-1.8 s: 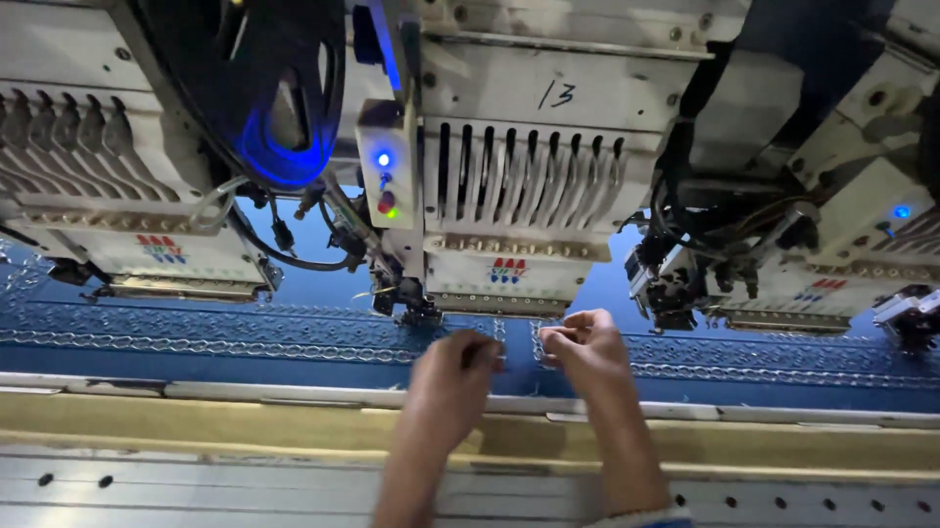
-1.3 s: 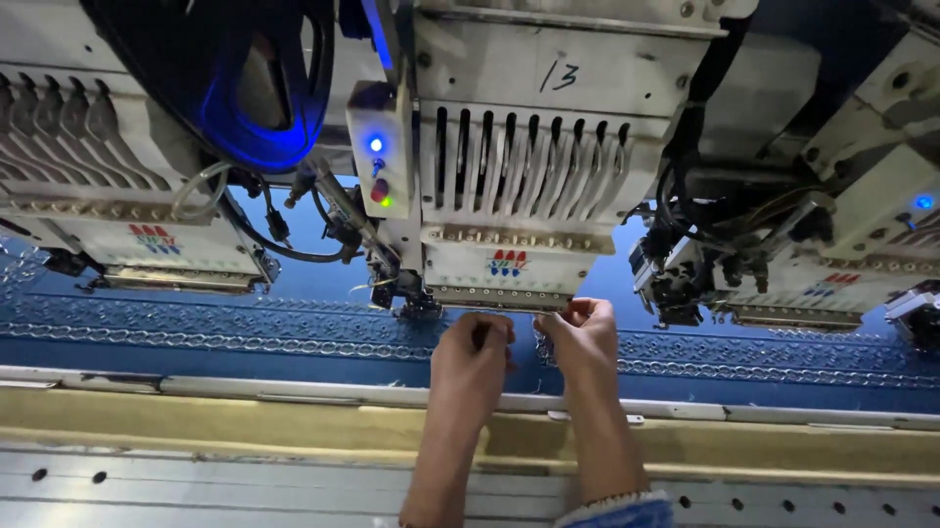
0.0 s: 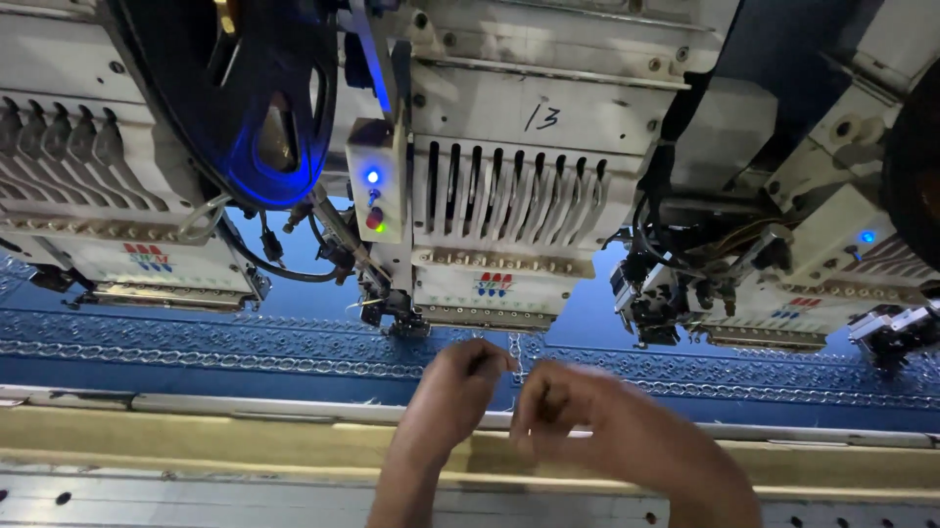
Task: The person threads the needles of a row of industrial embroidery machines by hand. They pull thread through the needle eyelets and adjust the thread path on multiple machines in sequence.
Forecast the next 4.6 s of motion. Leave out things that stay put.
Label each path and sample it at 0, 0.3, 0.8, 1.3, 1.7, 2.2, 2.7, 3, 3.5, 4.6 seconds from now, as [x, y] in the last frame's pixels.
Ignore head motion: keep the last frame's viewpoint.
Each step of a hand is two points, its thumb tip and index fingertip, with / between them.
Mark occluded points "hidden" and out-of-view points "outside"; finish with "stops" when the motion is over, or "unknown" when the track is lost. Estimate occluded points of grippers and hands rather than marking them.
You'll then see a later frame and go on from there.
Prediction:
thin embroidery thread: [517, 367] [523, 368] [519, 392] [504, 366] [507, 358] [510, 357] hidden hidden hidden hidden
left hand: [494, 363]/[516, 369] [498, 391]/[521, 402] [485, 425]/[514, 438] [462, 416]/[500, 428] [477, 417]/[507, 432] [503, 410]/[527, 425] [313, 402]/[329, 394] [79, 405]/[76, 415] outside/[17, 390] outside
right hand: [526, 437]/[529, 431] [528, 339]/[521, 362] [520, 365]/[522, 357] [512, 321]/[497, 318] [515, 319]/[502, 325] [512, 332]/[494, 326] [336, 410]/[337, 372] [182, 456]/[175, 457] [224, 341]/[225, 334] [211, 339]/[216, 334]

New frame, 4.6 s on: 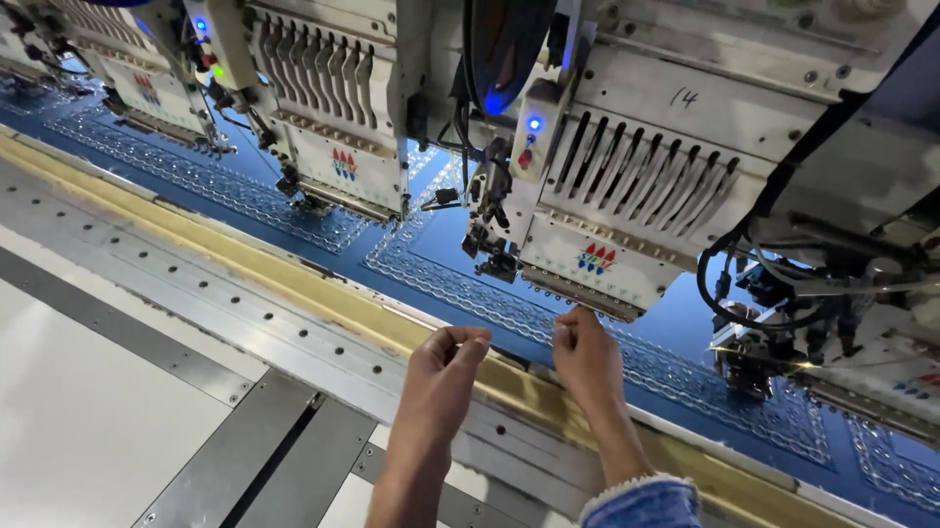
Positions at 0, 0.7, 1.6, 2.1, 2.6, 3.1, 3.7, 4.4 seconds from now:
thin embroidery thread: hidden hidden [385, 248] [377, 249] [376, 246] [350, 286] [330, 264] [350, 245]
left hand: [483, 338]/[494, 340] [480, 328]/[493, 374] [326, 238]/[353, 271] [326, 240]/[353, 273] [325, 241]/[353, 274] [325, 256]/[348, 291] [312, 272]/[335, 275] [324, 276]/[346, 294]
right hand: [559, 331]/[557, 327] [484, 362]/[481, 351] [418, 236]/[434, 233] [407, 237]/[425, 234] [412, 238]/[427, 233] [381, 292]/[358, 294] [343, 229]/[337, 238] [367, 210]/[361, 214]

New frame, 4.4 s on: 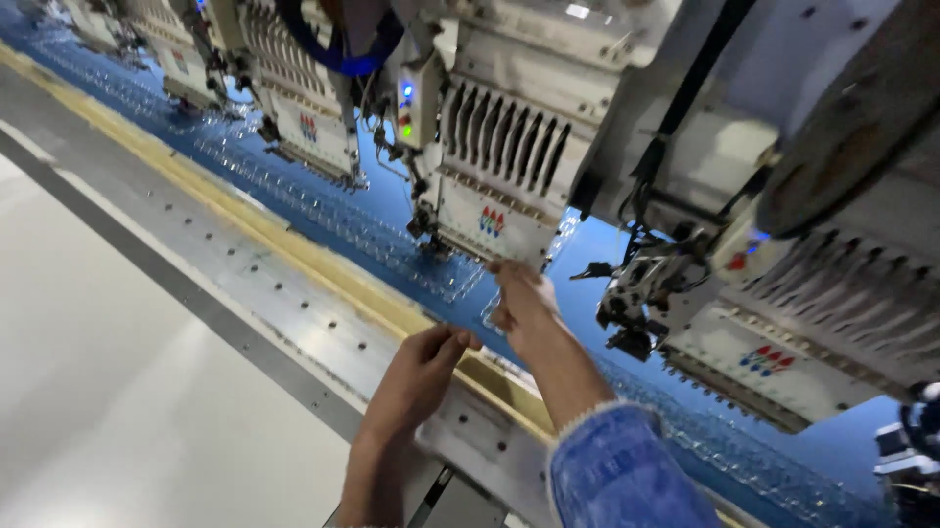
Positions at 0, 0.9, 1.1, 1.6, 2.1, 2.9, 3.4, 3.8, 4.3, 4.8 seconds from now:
left hand: [465, 333]/[480, 352] outside unknown

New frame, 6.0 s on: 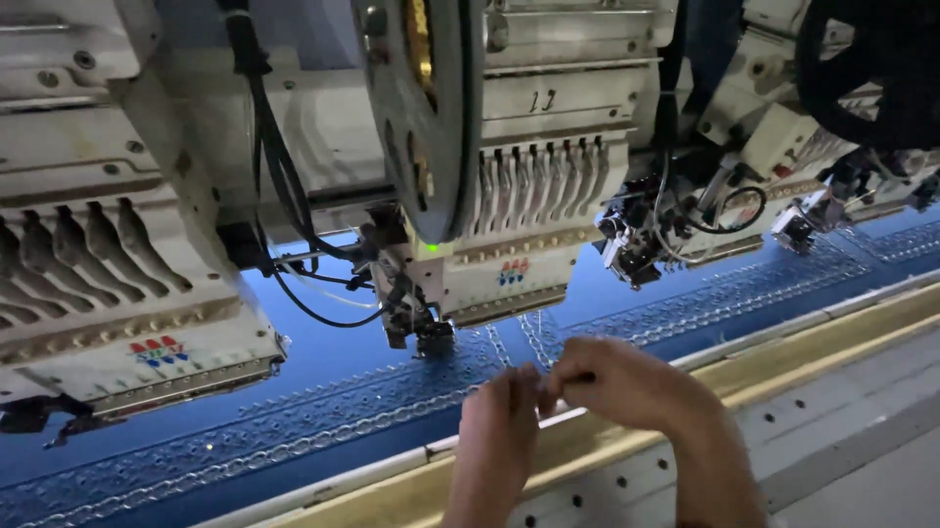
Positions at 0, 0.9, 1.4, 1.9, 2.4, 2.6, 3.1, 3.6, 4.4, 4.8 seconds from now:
thin gold sequin strip: hidden hidden hidden [419, 326] [433, 265] [439, 304] [404, 223] [405, 234] [405, 237] [410, 342]
left hand: [533, 369]/[539, 414] [578, 372]/[581, 388] [590, 377]/[589, 400] [421, 355]/[445, 363] [423, 274]/[443, 274] [431, 323]/[450, 317] [401, 231]/[397, 212] [405, 248]/[399, 227] [402, 241]/[425, 258] [390, 361]/[431, 382]
right hand: [555, 392]/[549, 403] [547, 291]/[564, 326] [551, 300]/[557, 303] [535, 343]/[499, 311] [440, 373]/[427, 260] [448, 386]/[414, 326] [454, 372]/[425, 327] [455, 379]/[421, 341] [441, 382]/[413, 345] [478, 394]/[450, 352]

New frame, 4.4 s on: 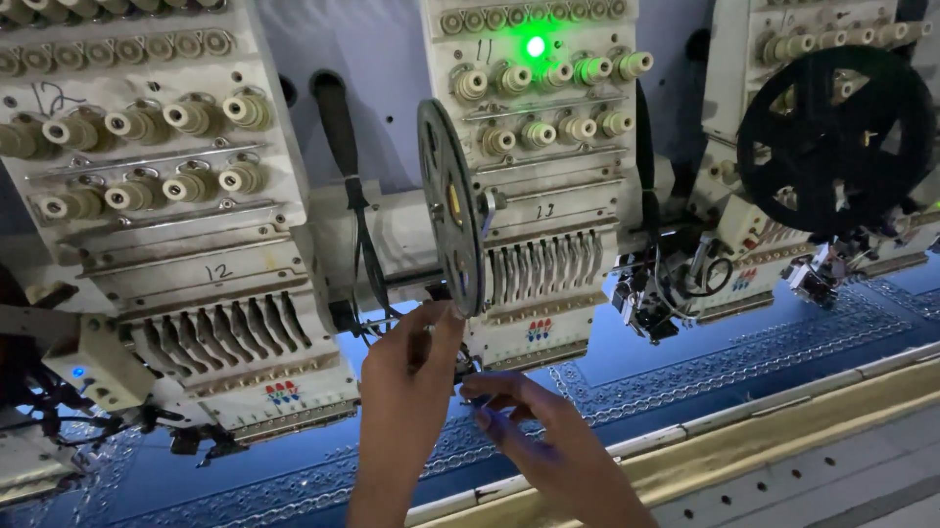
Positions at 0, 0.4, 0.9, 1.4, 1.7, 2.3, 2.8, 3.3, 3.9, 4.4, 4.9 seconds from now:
thin gold sequin strip: [454, 311] [459, 385] [439, 398] [425, 406] [447, 329] [443, 405] [456, 326] hidden hidden hidden hidden
left hand: [453, 315]/[468, 324] [445, 397]/[474, 414] [431, 406]/[431, 411] [410, 402]/[411, 407] [420, 388]/[408, 384] [425, 404]/[430, 409] [430, 404]/[415, 412] [427, 480]/[437, 495] unknown
right hand: [481, 413]/[461, 388] [511, 429]/[489, 396] [476, 445]/[473, 418] [469, 463]/[469, 433] [473, 465]/[472, 434] [473, 468]/[470, 443] [476, 469]/[473, 438] [520, 505]/[518, 454] unknown

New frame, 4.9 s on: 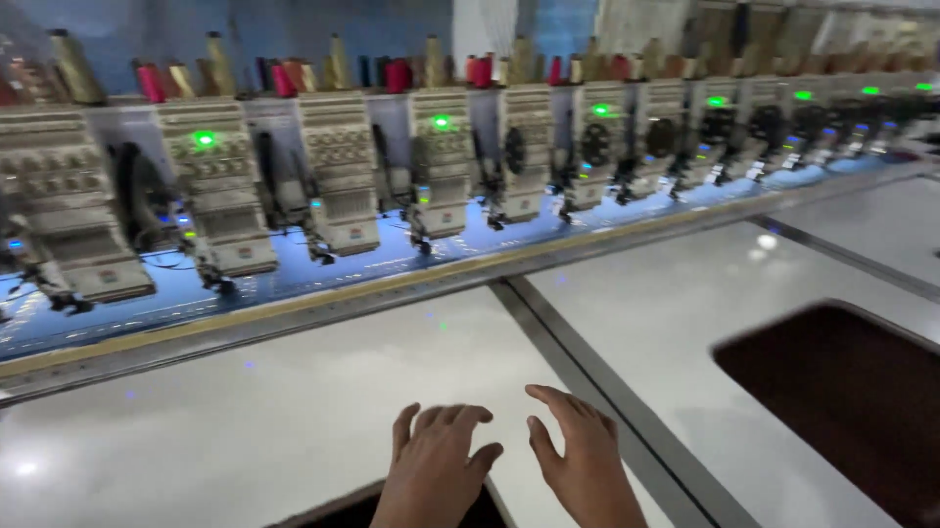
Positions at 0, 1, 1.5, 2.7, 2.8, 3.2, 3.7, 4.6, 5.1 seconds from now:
left hand: [496, 449]/[487, 422] [619, 454]/[584, 404] [642, 437]/[605, 392] [607, 354]/[585, 334] [599, 352]/[580, 331] [518, 309]/[510, 304] [433, 258]/[433, 258] [427, 252]/[430, 256] [410, 269]/[409, 270]
right hand: [534, 423]/[528, 393] [659, 478]/[652, 434] [670, 441]/[660, 403] [631, 362]/[619, 337] [625, 359]/[614, 335] [546, 311]/[538, 300] [456, 260]/[451, 257] [428, 245]/[428, 250] [434, 248]/[433, 251]

